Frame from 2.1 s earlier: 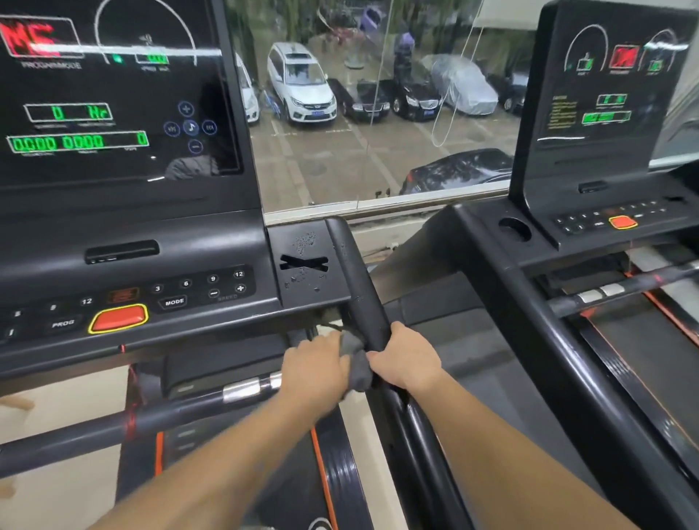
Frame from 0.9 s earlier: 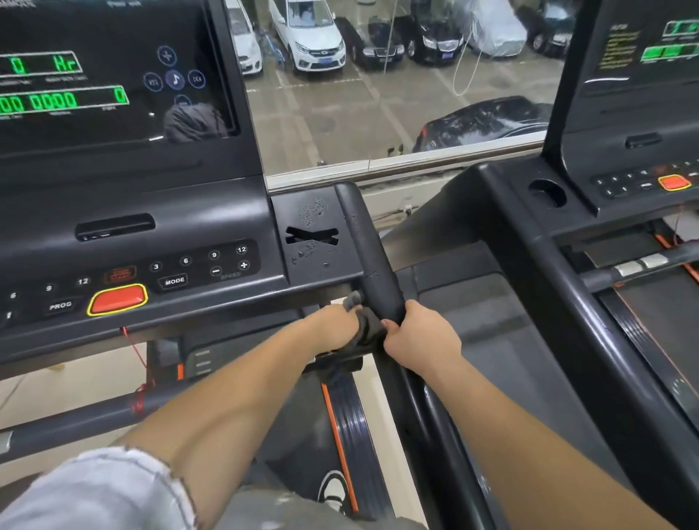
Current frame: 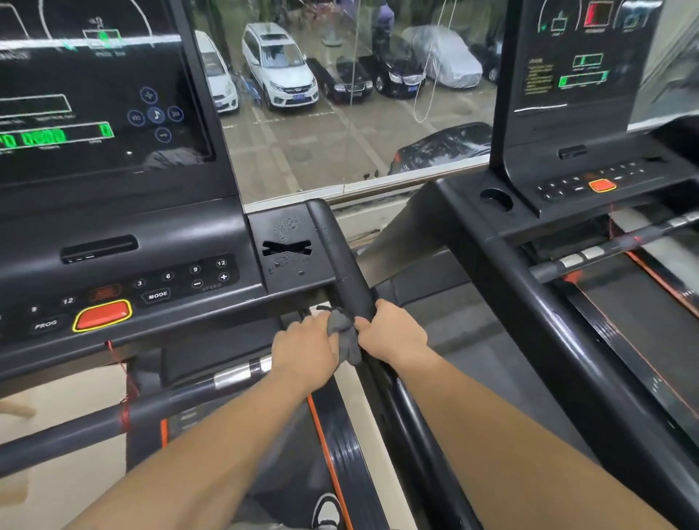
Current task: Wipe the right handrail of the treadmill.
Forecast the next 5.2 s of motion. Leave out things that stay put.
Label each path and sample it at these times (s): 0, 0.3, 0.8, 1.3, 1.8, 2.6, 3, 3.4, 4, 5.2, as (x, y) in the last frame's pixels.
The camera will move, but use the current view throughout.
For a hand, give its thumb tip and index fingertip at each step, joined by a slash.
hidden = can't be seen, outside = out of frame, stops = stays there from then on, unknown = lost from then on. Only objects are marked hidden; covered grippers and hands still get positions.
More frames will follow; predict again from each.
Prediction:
gray and green cleaning cloth: (344, 335) (337, 353) (333, 375) (326, 363) (277, 307) (314, 215) (309, 233) (309, 252) (311, 250) (310, 300)
left hand: (332, 335)/(326, 324) (321, 383)/(331, 372) (324, 370)/(328, 369) (319, 364)/(326, 358) (265, 300)/(274, 302) (305, 230)/(311, 197) (289, 246)/(305, 212) (294, 274)/(303, 232) (287, 263)/(300, 227) (277, 330)/(293, 299)
right hand: (357, 318)/(372, 317) (364, 320)/(375, 307) (356, 343)/(380, 336) (359, 343)/(377, 343) (354, 292)/(360, 303) (317, 256)/(341, 244) (325, 260)/(344, 244) (334, 263)/(346, 251) (327, 264)/(341, 260) (315, 256)/(337, 256)

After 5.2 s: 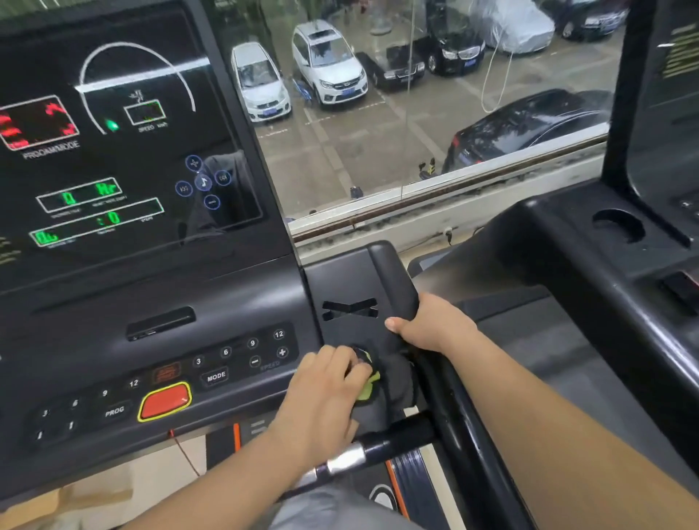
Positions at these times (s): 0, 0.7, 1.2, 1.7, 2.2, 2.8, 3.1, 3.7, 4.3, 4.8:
gray and green cleaning cloth: (380, 385) (366, 301) (371, 289) (375, 263) (364, 255) (382, 265) (439, 365) (420, 316) (398, 285) (400, 295)
left hand: (344, 426)/(359, 382) (351, 312)/(342, 303) (350, 326)/(350, 303) (357, 287)/(353, 268) (353, 267)/(343, 257) (374, 289)/(361, 271) (434, 382)/(432, 370) (396, 300)/(422, 313) (349, 315)/(366, 306) (352, 331)/(366, 327)
right hand: (383, 320)/(407, 311) (380, 320)/(407, 311) (382, 321)/(403, 311) (383, 318)/(405, 309) (384, 322)/(405, 312) (449, 324)/(444, 354) (470, 330)/(446, 358) (419, 327)/(443, 277) (397, 304)/(421, 273) (402, 314)/(420, 287)

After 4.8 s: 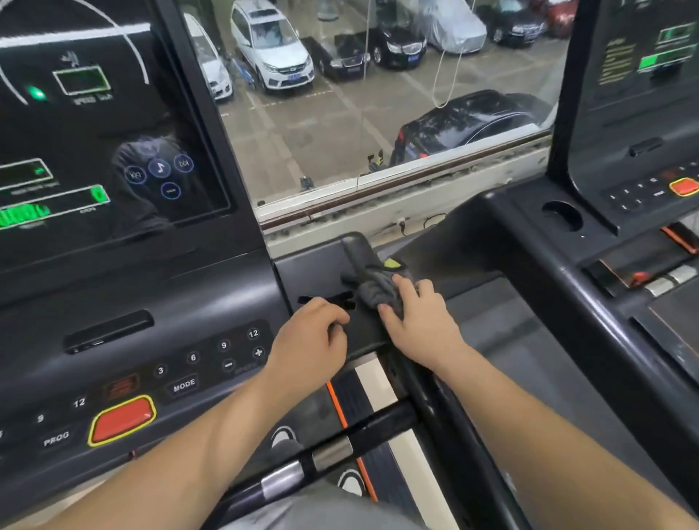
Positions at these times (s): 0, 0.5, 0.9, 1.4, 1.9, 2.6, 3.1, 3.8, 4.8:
gray and green cleaning cloth: (378, 287) (378, 272) (410, 342) (407, 327) (434, 376) (447, 411) (402, 341) (419, 359) (451, 402)
left hand: (334, 326)/(348, 321) (357, 378)/(368, 370) (374, 409)/(380, 408) (369, 398)/(381, 392) (375, 425)/(392, 418) (377, 428)/(394, 421) (358, 447)/(375, 436) (342, 441)/(357, 428) (403, 508)/(420, 498)
right hand: (381, 306)/(396, 278) (377, 285)/(390, 271) (409, 373)/(423, 339) (405, 345)/(421, 322) (430, 395)/(450, 372) (440, 441)/(453, 402) (400, 361)/(411, 326) (382, 396)/(378, 381) (440, 419)/(446, 386)

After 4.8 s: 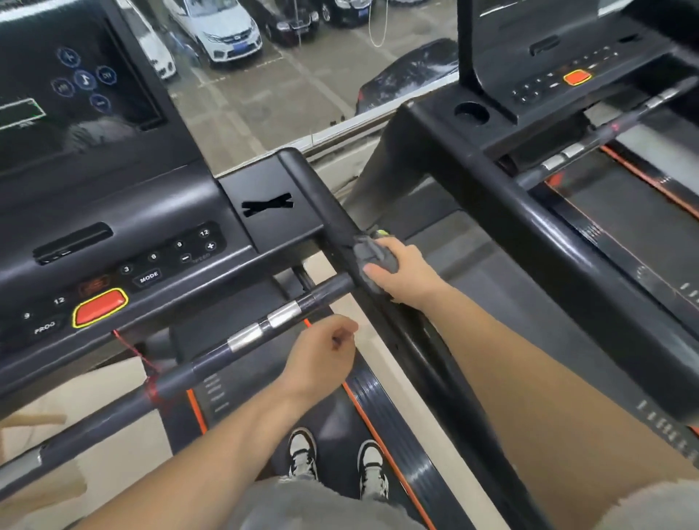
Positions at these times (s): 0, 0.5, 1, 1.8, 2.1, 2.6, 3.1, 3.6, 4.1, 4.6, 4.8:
gray and green cleaning cloth: (374, 258) (413, 311) (401, 315) (432, 343) (403, 300) (465, 358) (451, 329) (453, 340) (458, 351) (449, 342) (483, 416)
left hand: (343, 340)/(356, 331) (379, 365)/(393, 363) (365, 366)/(379, 363) (395, 332)/(404, 320) (375, 340)/(381, 312) (468, 347)/(471, 315) (446, 333)/(436, 312) (452, 357)/(444, 334) (449, 357)/(446, 339) (432, 348)/(435, 330) (448, 425)/(470, 409)
right hand: (365, 270)/(370, 248) (407, 319)/(413, 295) (411, 365)/(406, 348) (433, 382)/(437, 353) (405, 306)/(413, 290) (467, 384)/(453, 325) (487, 429)/(496, 397) (471, 453)/(493, 426) (471, 457)/(489, 431) (469, 455)/(485, 419) (465, 448)/(499, 420)

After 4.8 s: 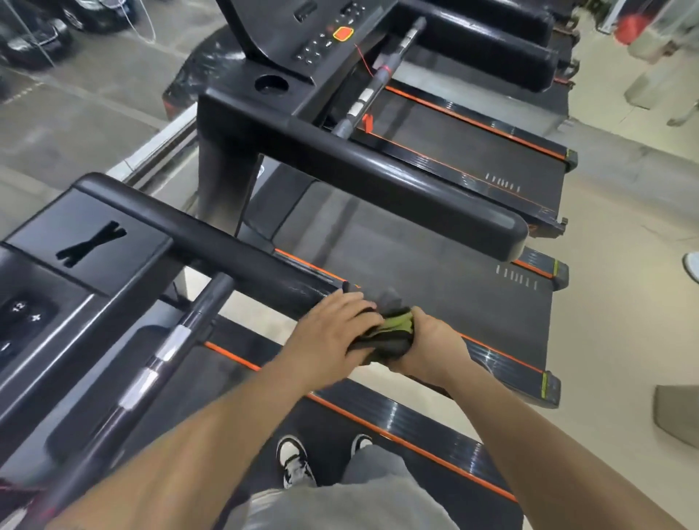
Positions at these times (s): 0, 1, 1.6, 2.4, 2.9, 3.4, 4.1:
gray and green cleaning cloth: (384, 325) (444, 350) (421, 324) (481, 372) (480, 368) (481, 357) (391, 329)
left hand: (363, 347)/(374, 326) (428, 369)/(430, 341) (420, 348)/(413, 328) (452, 390)/(468, 364) (458, 380)/(465, 352) (486, 371)/(472, 315) (358, 324)/(355, 313)
right hand: (385, 357)/(399, 322) (477, 422)/(464, 358) (487, 420)/(477, 360) (480, 410)/(480, 378) (489, 415)/(474, 376) (487, 341)/(468, 354) (397, 333)/(406, 313)

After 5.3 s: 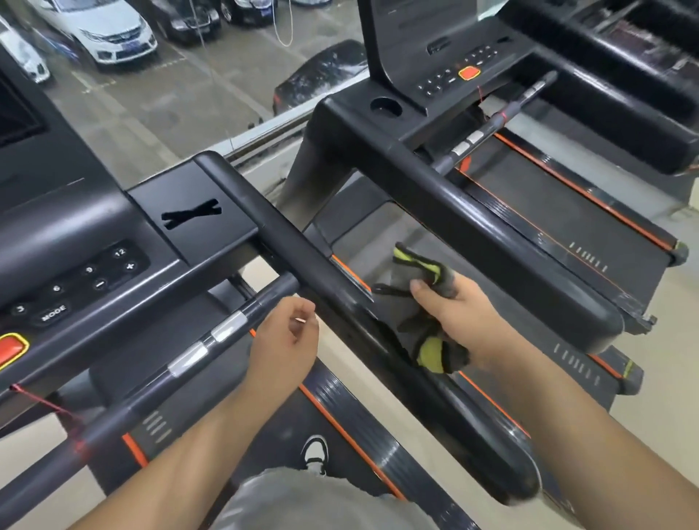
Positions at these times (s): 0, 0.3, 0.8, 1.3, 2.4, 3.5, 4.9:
gray and green cleaning cloth: (421, 309) (392, 347) (350, 319) (325, 278) (524, 480) (309, 284) outside
left hand: (311, 319)/(315, 312) (328, 323)/(336, 314) (309, 324)/(313, 314) (302, 322)/(306, 314) (443, 466)/(454, 464) (302, 361)/(308, 350) outside
right hand: (411, 285)/(410, 286) (401, 326)/(419, 297) (346, 323)/(380, 303) (319, 260)/(339, 282) (521, 491)/(528, 461) (300, 288)/(330, 261) outside

